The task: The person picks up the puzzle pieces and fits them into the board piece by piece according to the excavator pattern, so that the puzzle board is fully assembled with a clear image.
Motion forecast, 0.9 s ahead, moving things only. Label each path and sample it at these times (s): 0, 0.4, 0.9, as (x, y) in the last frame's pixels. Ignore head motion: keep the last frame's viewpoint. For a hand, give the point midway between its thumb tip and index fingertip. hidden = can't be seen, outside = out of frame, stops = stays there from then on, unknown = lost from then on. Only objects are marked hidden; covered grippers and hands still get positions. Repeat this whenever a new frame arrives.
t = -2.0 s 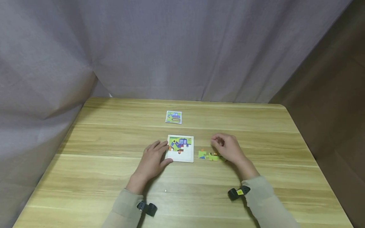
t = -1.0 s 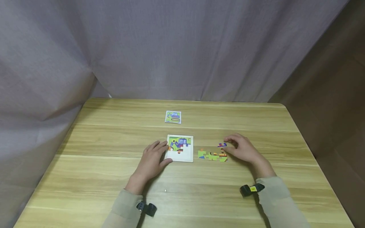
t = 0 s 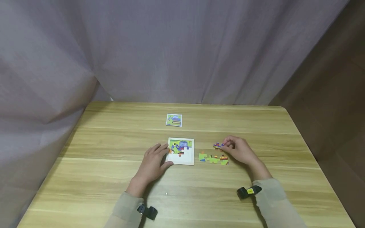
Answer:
blue and red excavator-body puzzle piece: (220, 146) (211, 146) hidden
right hand: (227, 146) (219, 145) unknown

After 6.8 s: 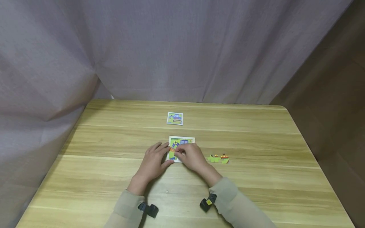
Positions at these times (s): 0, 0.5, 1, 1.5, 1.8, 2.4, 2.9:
right hand: (180, 153) (180, 153) (179, 155) (179, 154) (180, 154) (193, 152) unknown

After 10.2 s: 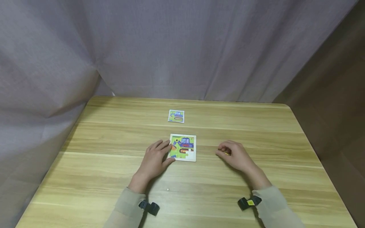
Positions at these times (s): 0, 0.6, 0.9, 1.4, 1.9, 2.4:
green puzzle piece with red and yellow track: (227, 153) (228, 156) (227, 155) (218, 153) (203, 153) hidden
right hand: (223, 151) (234, 158) (233, 157) (224, 153) (210, 152) unknown

